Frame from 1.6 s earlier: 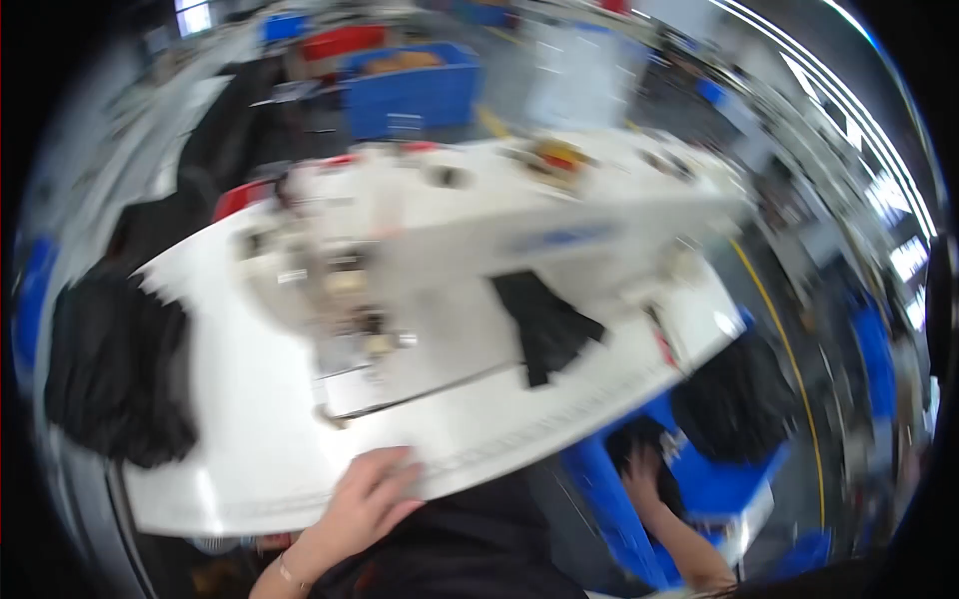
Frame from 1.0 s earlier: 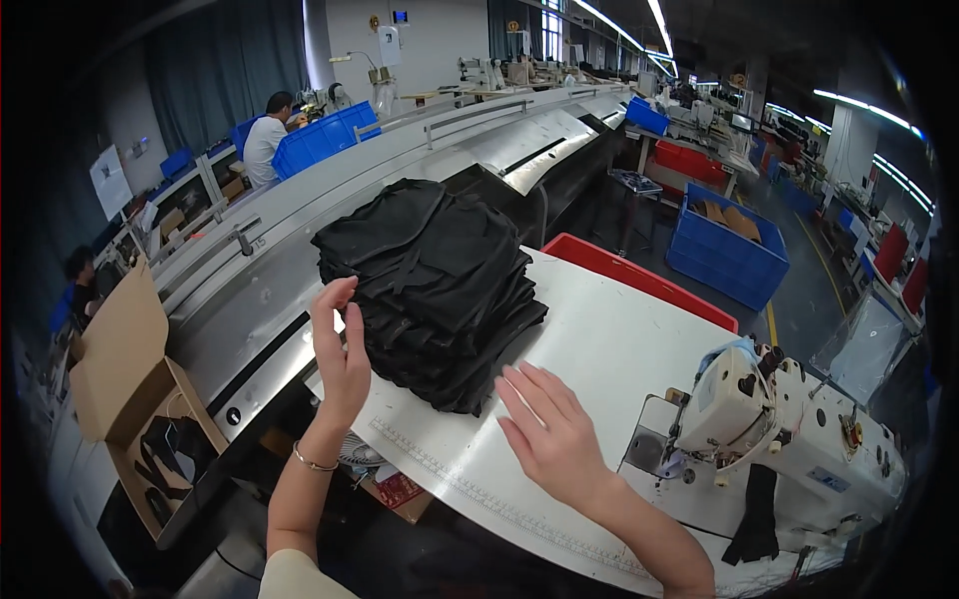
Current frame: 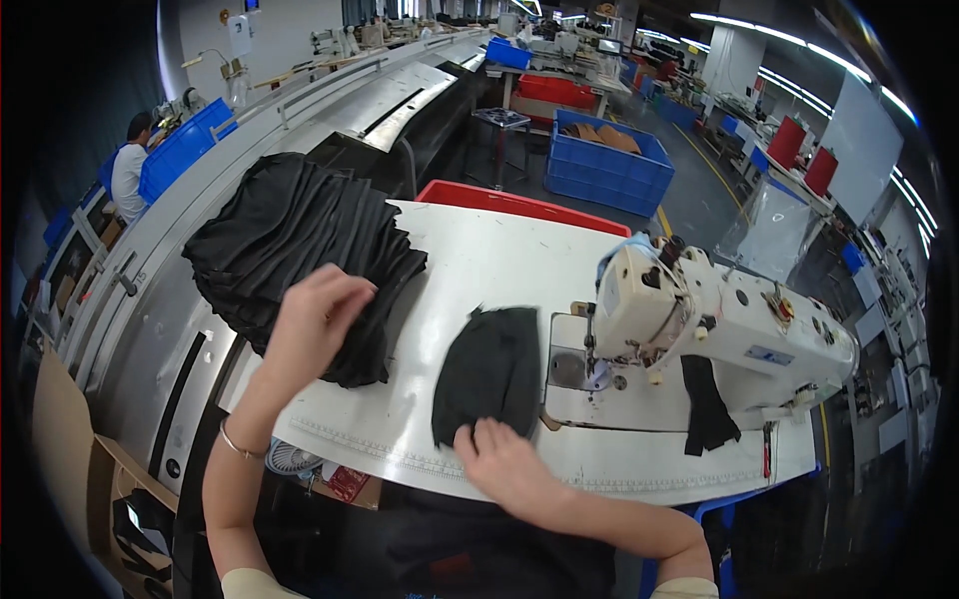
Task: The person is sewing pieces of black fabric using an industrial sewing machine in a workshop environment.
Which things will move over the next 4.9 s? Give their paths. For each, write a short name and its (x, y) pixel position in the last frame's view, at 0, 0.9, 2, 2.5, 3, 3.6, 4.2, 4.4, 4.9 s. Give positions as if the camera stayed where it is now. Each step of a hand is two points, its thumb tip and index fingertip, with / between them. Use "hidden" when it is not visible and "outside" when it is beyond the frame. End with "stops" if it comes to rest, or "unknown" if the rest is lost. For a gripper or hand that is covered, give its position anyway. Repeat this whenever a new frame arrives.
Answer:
black fabric piece with grey stripe: (489, 374) (483, 418) (540, 420) (555, 381) stops
black zipper strip: hidden hidden hidden hidden hidden (742, 441) (604, 516) (591, 503) (577, 503)
left hand: (366, 303)/(367, 296) (516, 348)/(522, 337) (506, 330)/(508, 321) (551, 412)/(554, 406) (673, 385)/(679, 372) (694, 368)/(689, 362) (588, 511)/(597, 484) (580, 511)/(591, 484) (457, 470)/(458, 472)
right hand: (474, 442)/(468, 416) (504, 439)/(491, 405) (556, 471)/(545, 447) (688, 370)/(690, 354) (692, 349)/(697, 332) (754, 454)/(760, 398) (605, 535)/(609, 488) (585, 517)/(596, 482) (686, 504)/(677, 499)

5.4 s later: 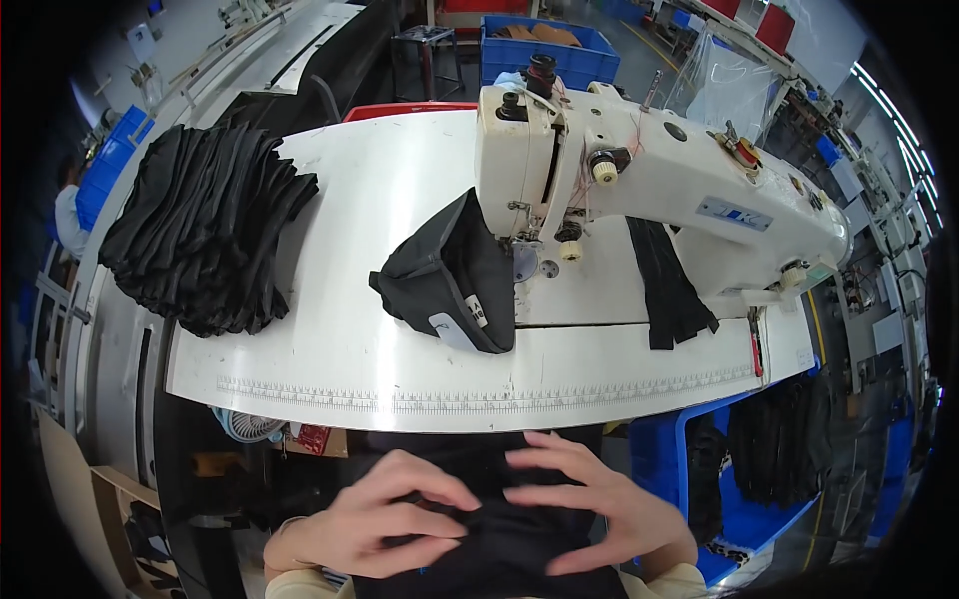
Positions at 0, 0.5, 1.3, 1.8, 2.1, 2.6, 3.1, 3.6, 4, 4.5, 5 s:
black fabric piece with grey stripe: (453, 280) (453, 280) (401, 254) (372, 263) (367, 240) (368, 242) (375, 250) (379, 252) (393, 243) (387, 246) (429, 231)
black zipper strip: (487, 517) (528, 446) (517, 376) (517, 411) (511, 393) (508, 409) (510, 399) (510, 383) (511, 366) (515, 367) (512, 345)
left hand: (439, 539)/(446, 524) (513, 382)/(526, 369) (486, 327)/(498, 306) (477, 341)/(492, 327) (450, 334)/(464, 316) (458, 340)/(480, 322) (464, 338)/(490, 320) (472, 342)/(495, 323) (471, 326)/(495, 305) (468, 328)/(499, 299) (467, 316)/(469, 302)
right hand: (551, 551)/(528, 504) (536, 461)/(524, 450) (531, 349)/(525, 324) (536, 379)/(528, 357) (531, 350)/(513, 325) (520, 367)/(506, 342) (538, 356)/(519, 332) (526, 351)/(510, 321) (541, 327)/(519, 299) (565, 318)/(538, 291) (552, 341)/(528, 316)

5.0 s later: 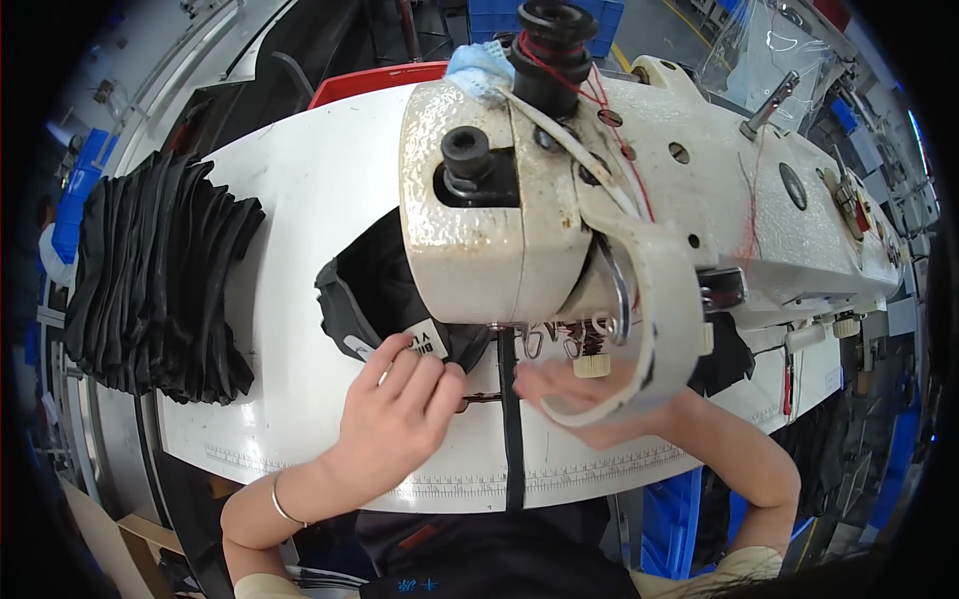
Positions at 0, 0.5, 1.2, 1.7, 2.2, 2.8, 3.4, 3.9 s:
black fabric piece with grey stripe: (387, 299) (367, 360) (373, 409) (367, 310) (431, 383) (371, 324) (436, 388) (436, 391)
black zipper strip: (511, 412) (508, 431) (508, 449) (509, 421) (521, 435) (509, 397) (511, 417) (511, 419)
left hand: (453, 389)/(453, 376) (462, 397)/(490, 370) (466, 422)/(491, 397) (467, 373)/(475, 355) (464, 523)/(471, 507) (328, 276)/(346, 276) (474, 506)/(493, 488) (474, 507)/(496, 489)
right hand: (560, 400)/(530, 378) (535, 414)/(522, 400) (514, 438)/(505, 422) (533, 420)/(513, 391) (532, 523)/(510, 488) (534, 521)/(520, 498) (529, 527)/(520, 509) (530, 529)/(520, 509)

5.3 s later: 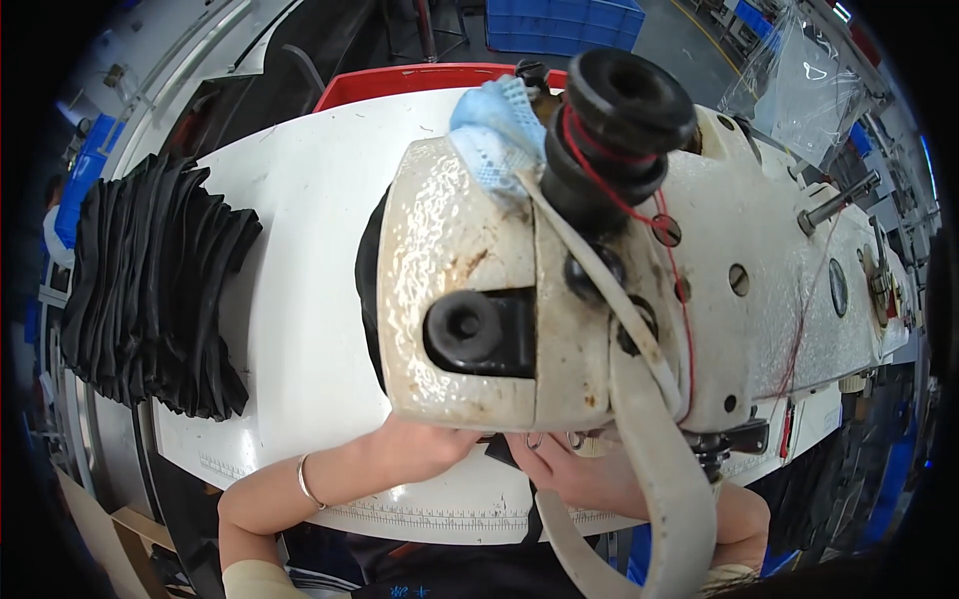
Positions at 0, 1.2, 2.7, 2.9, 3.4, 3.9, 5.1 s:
black fabric piece with grey stripe: (372, 299) (495, 435) (331, 404) (335, 419) (325, 421) (328, 339) (349, 399)
black zipper strip: (517, 457) (547, 460) (496, 497) (492, 463) (470, 472) (483, 456) (504, 514)
left hand: (468, 428)/(497, 406) (450, 426)/(490, 399) (394, 442)/(403, 438) (415, 454)/(408, 408) (452, 417)/(441, 394) (469, 324)/(484, 293) (276, 446)/(302, 437)
right hand: (551, 440)/(526, 420) (555, 459)/(534, 429) (467, 442)/(477, 435) (460, 403)/(464, 409) (484, 465)/(471, 448) (524, 419)/(504, 391) (466, 506)/(463, 490)

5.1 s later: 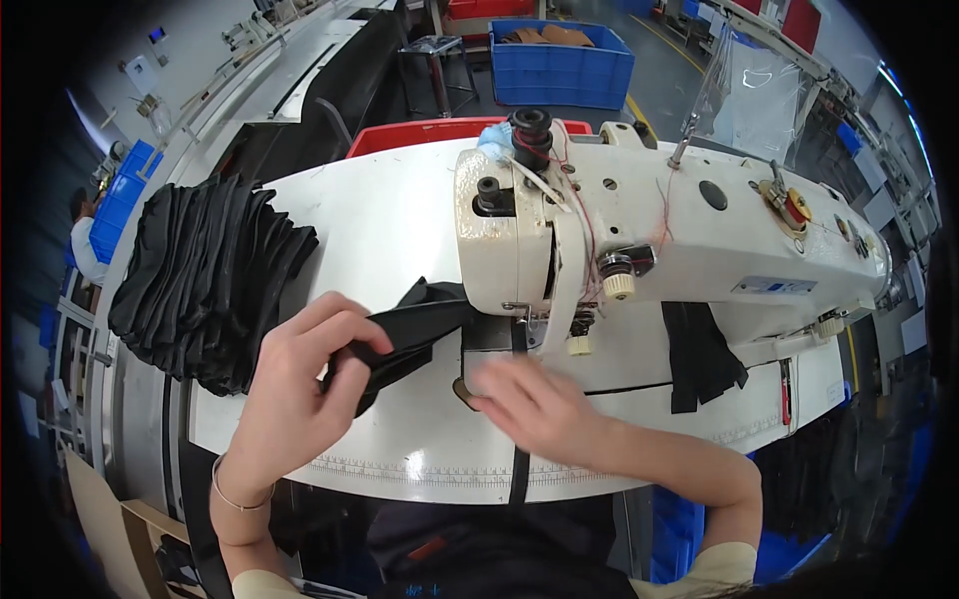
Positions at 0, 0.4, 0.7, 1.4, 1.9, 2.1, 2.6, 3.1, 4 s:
black fabric piece with grey stripe: (402, 337) (412, 344) (411, 344) (417, 354) (399, 340) (399, 327) (360, 329) (341, 330) (339, 325)
black zipper strip: (521, 457) (521, 457) (521, 457) (521, 457) (520, 405) (520, 410) (498, 434) stops
left hand: (337, 374)/(361, 367) (345, 375)/(380, 351) (350, 376)/(379, 355) (444, 399)/(431, 382) (478, 398)/(490, 357) (485, 379)/(504, 332) (471, 388)/(485, 365) (461, 398)/(483, 373) (487, 393)/(497, 367)
right hand: (489, 450)/(487, 421) (454, 366)/(454, 332) (450, 362)/(445, 342) (473, 391)/(483, 378) (529, 503)/(498, 457) (530, 494)/(507, 442) (536, 409)/(529, 389) (531, 419)/(523, 401) (532, 424)/(524, 404)

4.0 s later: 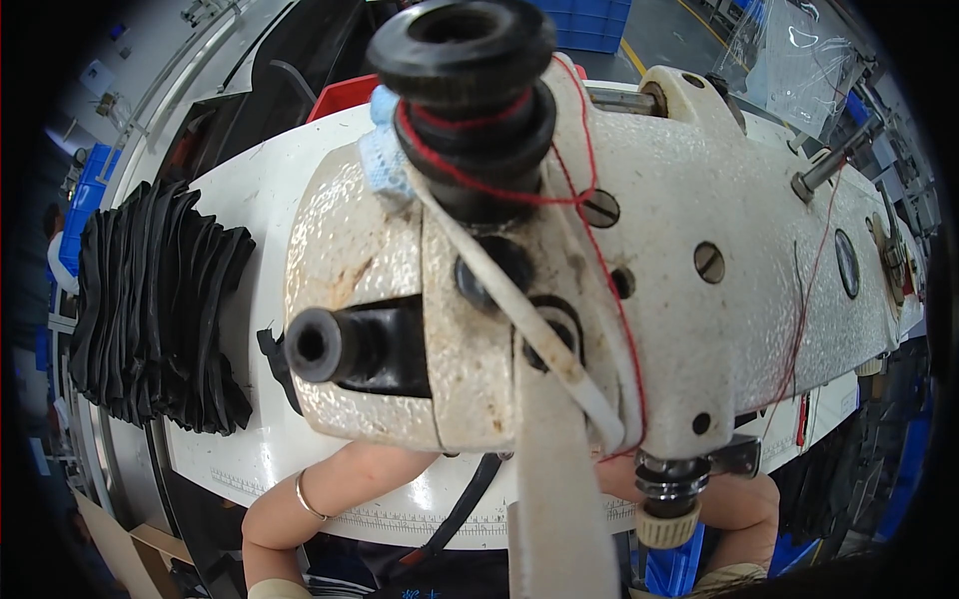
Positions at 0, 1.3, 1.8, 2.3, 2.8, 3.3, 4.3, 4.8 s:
black fabric piece with grey stripe: (277, 364) (320, 338) (327, 344) (333, 340) (339, 347) (347, 386) (328, 357) (429, 438)
black zipper strip: (470, 497) (470, 475) (471, 477) (475, 470) (479, 459) (484, 477) (493, 457) (501, 462)
left hand: (464, 428)/(474, 397) (460, 405)/(480, 384) (463, 409)/(483, 388) (469, 389)/(484, 365) (449, 421)/(458, 393) (456, 420)/(478, 395) (449, 414)/(474, 390) (460, 551)/(470, 534)
right hand: (519, 459)/(509, 436) (530, 420)/(495, 398) (542, 420)/(508, 398) (551, 403)/(523, 381) (554, 418)/(535, 393) (534, 445)/(522, 429) (543, 436)/(516, 411) (530, 528)/(515, 513)

